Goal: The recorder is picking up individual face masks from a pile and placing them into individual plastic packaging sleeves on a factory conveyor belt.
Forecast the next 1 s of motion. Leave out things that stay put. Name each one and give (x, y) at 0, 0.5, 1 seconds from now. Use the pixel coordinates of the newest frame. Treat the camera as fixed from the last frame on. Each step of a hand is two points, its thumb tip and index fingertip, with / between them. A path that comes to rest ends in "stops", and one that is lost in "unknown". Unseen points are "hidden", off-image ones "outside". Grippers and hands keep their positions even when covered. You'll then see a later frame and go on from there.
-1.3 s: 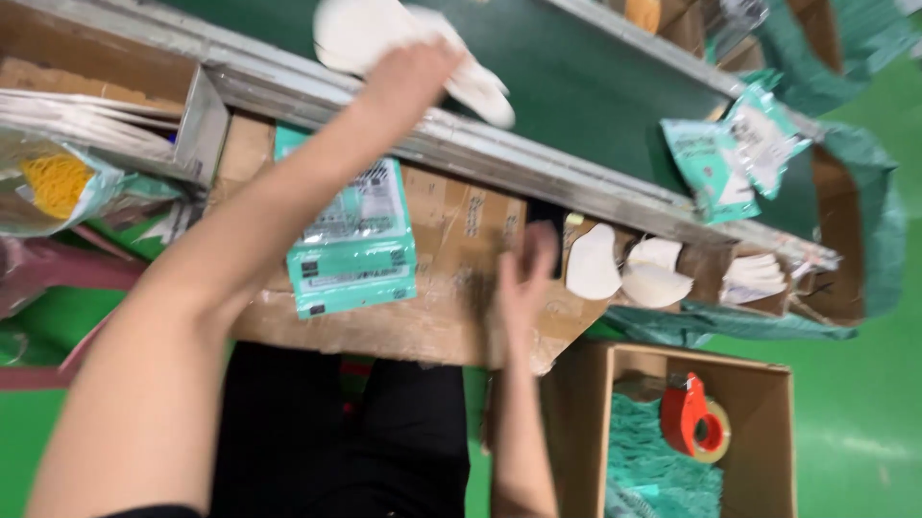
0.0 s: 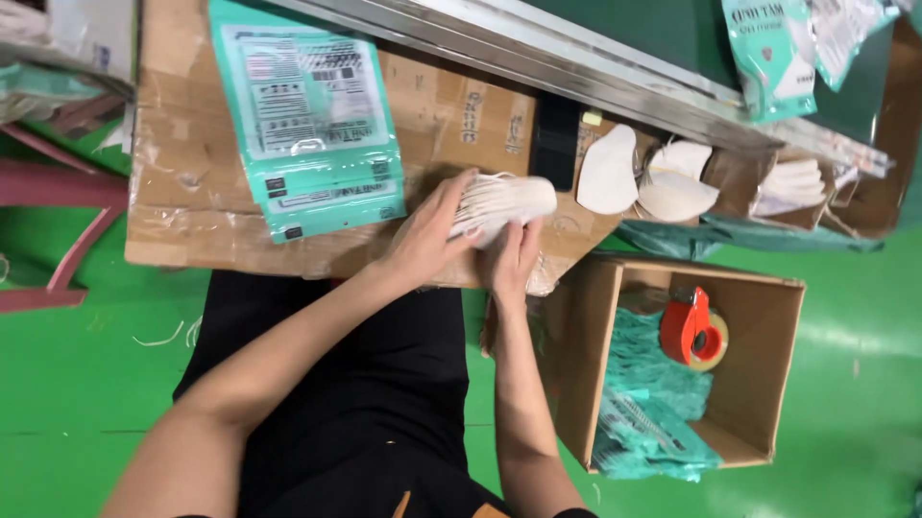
stack of white face masks: (501, 206) (374, 174) (363, 177)
teal and clear plastic packaging sleeve: (304, 92) (304, 92) (327, 98)
left hand: (473, 229)/(463, 169) (316, 158)/(316, 143) (326, 182)/(331, 168)
right hand: (513, 221)/(522, 191) (420, 159)/(425, 134) (378, 171)/(393, 163)

